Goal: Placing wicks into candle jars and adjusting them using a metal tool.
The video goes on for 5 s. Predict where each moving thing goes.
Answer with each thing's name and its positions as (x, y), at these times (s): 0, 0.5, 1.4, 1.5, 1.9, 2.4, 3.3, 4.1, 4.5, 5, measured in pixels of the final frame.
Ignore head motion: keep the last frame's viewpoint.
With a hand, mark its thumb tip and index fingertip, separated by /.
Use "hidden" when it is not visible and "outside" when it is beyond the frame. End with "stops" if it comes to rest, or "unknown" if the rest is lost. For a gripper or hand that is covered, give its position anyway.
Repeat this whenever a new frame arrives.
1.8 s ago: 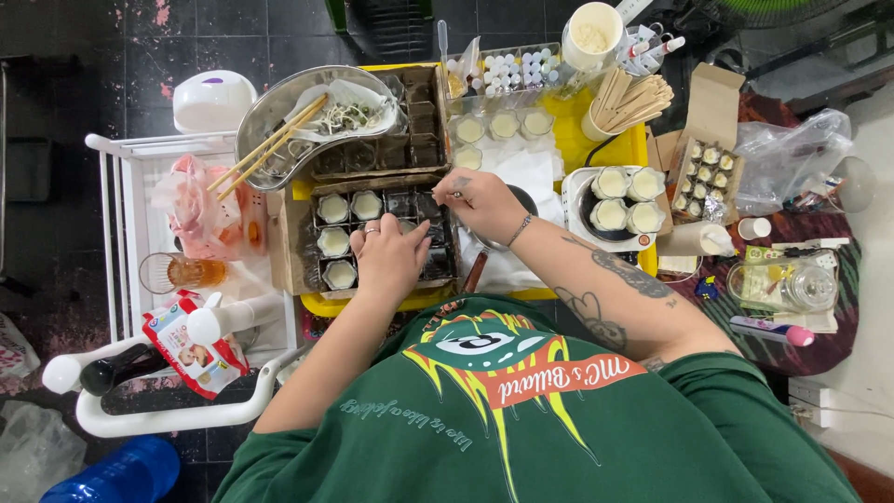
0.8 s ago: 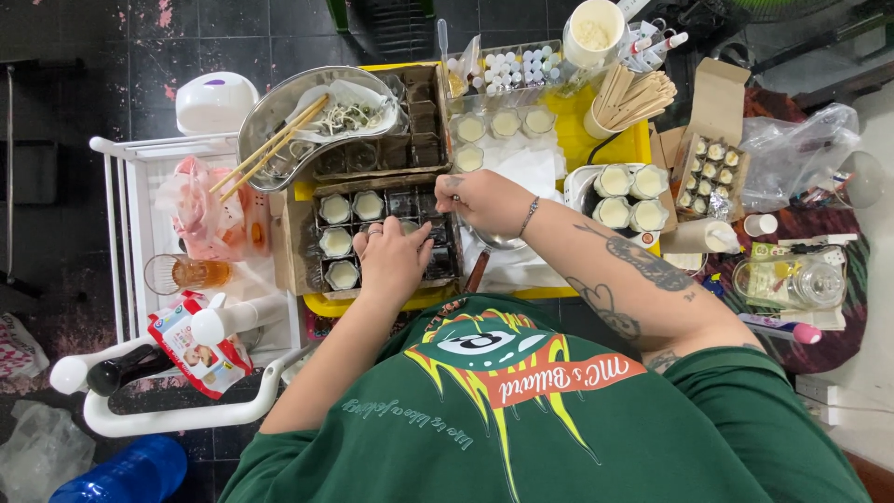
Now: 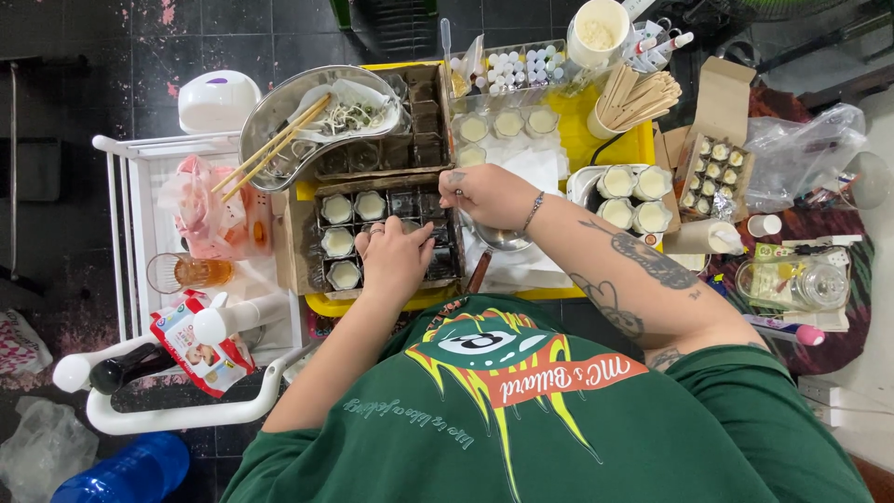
long thin metal wick tool: (454, 197) (456, 196) (448, 204) (448, 197) (448, 208) (448, 209) (452, 195) (489, 165) (575, 238) (570, 271)
left hand: (429, 245)/(430, 228) (429, 245)/(430, 227) (429, 244)/(430, 226) (429, 244)/(430, 226) (429, 243)/(430, 227) (429, 244)/(430, 226) (429, 242)/(429, 226) (428, 241)/(428, 227) (437, 238)/(433, 215) (486, 283)/(455, 291)
right hand: (452, 198)/(455, 199) (452, 197)/(456, 198) (454, 208)/(447, 204) (450, 198)/(446, 196) (452, 211)/(446, 209) (448, 214)/(445, 209) (452, 194)/(449, 193) (515, 147)/(529, 141) (606, 246)/(623, 254) (591, 287)/(605, 299)

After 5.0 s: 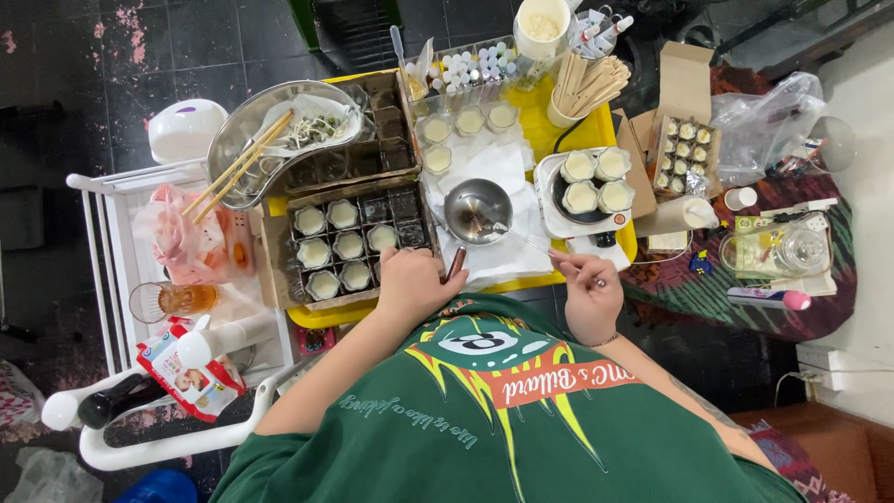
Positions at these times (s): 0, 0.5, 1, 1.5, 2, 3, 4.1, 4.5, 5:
long thin metal wick tool: (545, 253) (548, 265) (564, 244) (577, 249) (555, 240) (552, 236) (583, 216) (574, 217) (571, 219)
left hand: (464, 274)/(435, 286) (462, 273)/(437, 286) (463, 275)/(438, 286) (462, 276)/(440, 288) (463, 280)/(440, 289) (463, 275)/(439, 287) (468, 208)/(472, 201) (478, 230)/(483, 226) (482, 233)/(481, 233)
right hand: (567, 265)/(582, 275) (570, 280)/(586, 290) (601, 248)/(612, 250) (612, 251)/(628, 253) (580, 241)/(593, 242) (583, 238)/(598, 240) (639, 203)/(659, 204) (628, 198)/(644, 198) (626, 200)/(641, 199)

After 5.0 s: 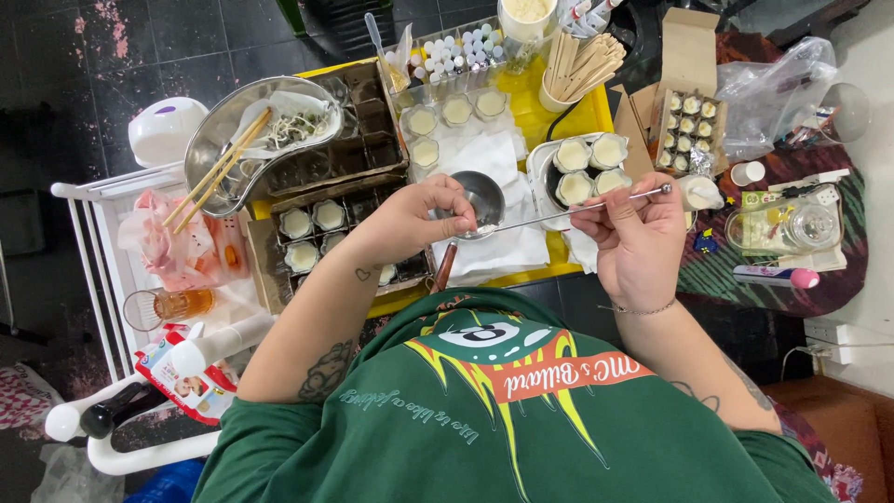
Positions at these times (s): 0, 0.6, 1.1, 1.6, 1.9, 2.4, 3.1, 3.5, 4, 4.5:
long thin metal wick tool: (563, 212) (563, 215) (563, 216) (571, 206) (529, 219) (540, 226) (539, 225) (534, 225) (536, 224) (525, 243)
left hand: (470, 230)/(470, 230) (464, 232)/(469, 230) (470, 236)/(468, 237) (467, 202)/(466, 197) (454, 197)/(451, 194) (491, 262)/(488, 259) (463, 249)/(459, 248) (455, 240)/(467, 238) (428, 231)/(458, 244) (453, 279)/(440, 253)
right hand: (620, 191)/(636, 190) (619, 193)/(637, 192) (617, 196)/(635, 194) (612, 198)/(632, 198) (559, 233)/(558, 235) (567, 240)/(564, 241) (567, 236)/(564, 237) (560, 235)/(557, 235) (565, 232)/(565, 228) (550, 264)/(544, 264)

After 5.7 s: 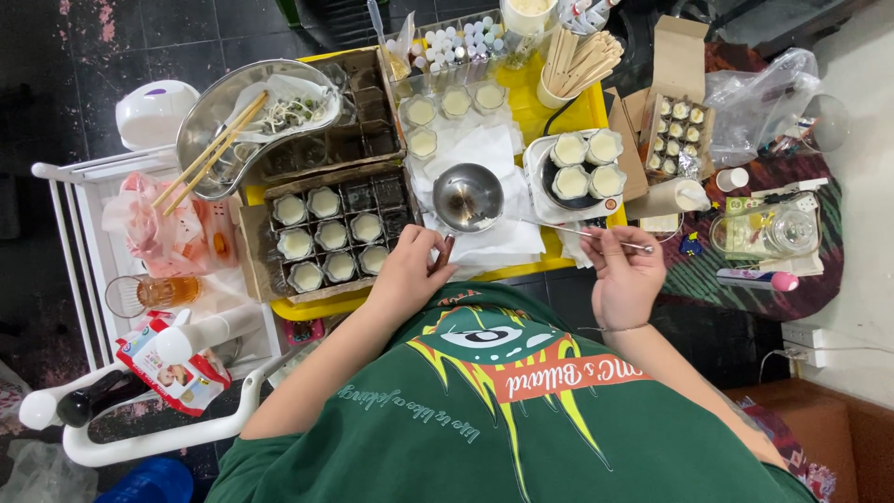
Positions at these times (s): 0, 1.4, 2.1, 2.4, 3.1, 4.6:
long thin metal wick tool: (573, 232) (405, 187) (417, 182) (420, 183) (413, 193) (407, 186)
left hand: (455, 269)/(440, 250) (413, 236)/(393, 212) stops
right hand: (608, 235)/(617, 231) (406, 190)/(396, 191) (423, 185)/(413, 186) (426, 189)/(416, 191) (417, 194)/(410, 197) (410, 187)/(401, 190)

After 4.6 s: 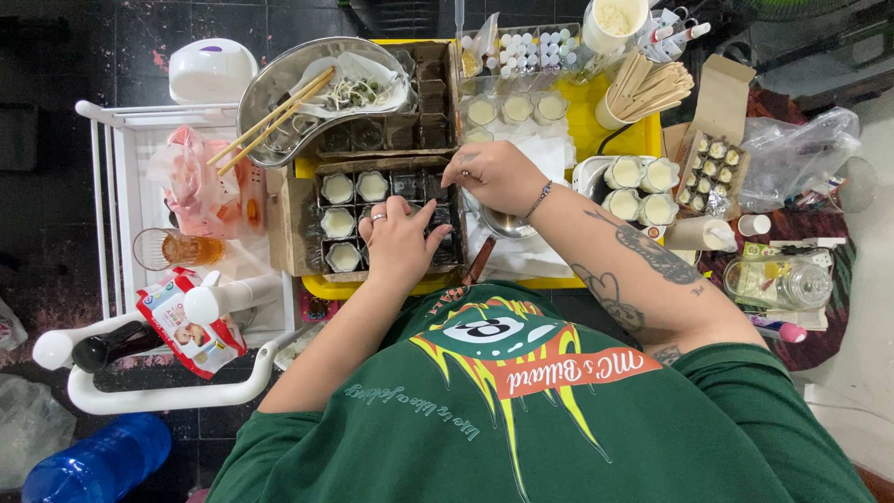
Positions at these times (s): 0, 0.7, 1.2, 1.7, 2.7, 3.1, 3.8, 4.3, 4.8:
long thin metal wick tool: (454, 180) (453, 188) (456, 200) (460, 198) (473, 189) (466, 179) (506, 152) (579, 231) (577, 261)
left hand: (446, 230)/(431, 203) (445, 228)/(432, 207) (444, 228)/(433, 212) (444, 228)/(433, 213) (443, 226)/(434, 212) (443, 226)/(434, 211) (445, 228)/(433, 200) (462, 233)/(446, 219) (478, 272)/(446, 273)
right hand: (456, 181)/(448, 183) (455, 190)/(446, 193) (469, 202)/(453, 209) (471, 199)/(461, 206) (490, 196)/(482, 198) (476, 181)/(466, 182) (526, 134)/(537, 129) (614, 247)/(628, 260) (601, 277)/(614, 294)

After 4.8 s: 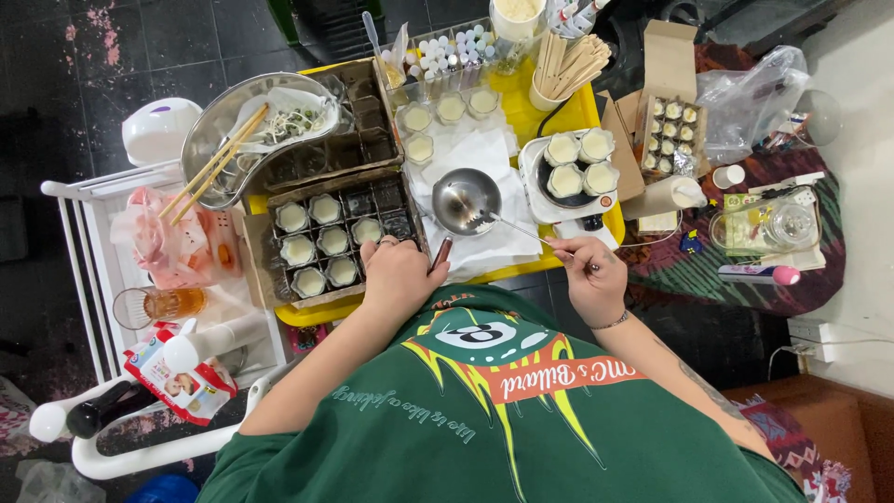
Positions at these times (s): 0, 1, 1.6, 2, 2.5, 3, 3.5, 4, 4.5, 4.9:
long thin metal wick tool: (536, 238) (554, 219) (467, 232) (406, 217) (417, 209) (416, 222) (405, 228) (424, 191) (407, 219) (412, 202)
left hand: (446, 267)/(417, 274) (446, 262)/(419, 272) (361, 241)/(350, 259) (362, 258)/(354, 269) (368, 257)/(359, 266) (376, 256)/(368, 265) (384, 258)/(374, 262) (414, 262)/(398, 254) stops
right hand: (563, 248)/(577, 263) (584, 218)/(598, 223) (465, 232)/(462, 230) (414, 217)/(406, 216) (425, 208)/(425, 211) (422, 224)/(417, 222) (421, 224)/(411, 226) (426, 183)/(432, 185) (410, 219)/(406, 221) (414, 204)/(413, 204)

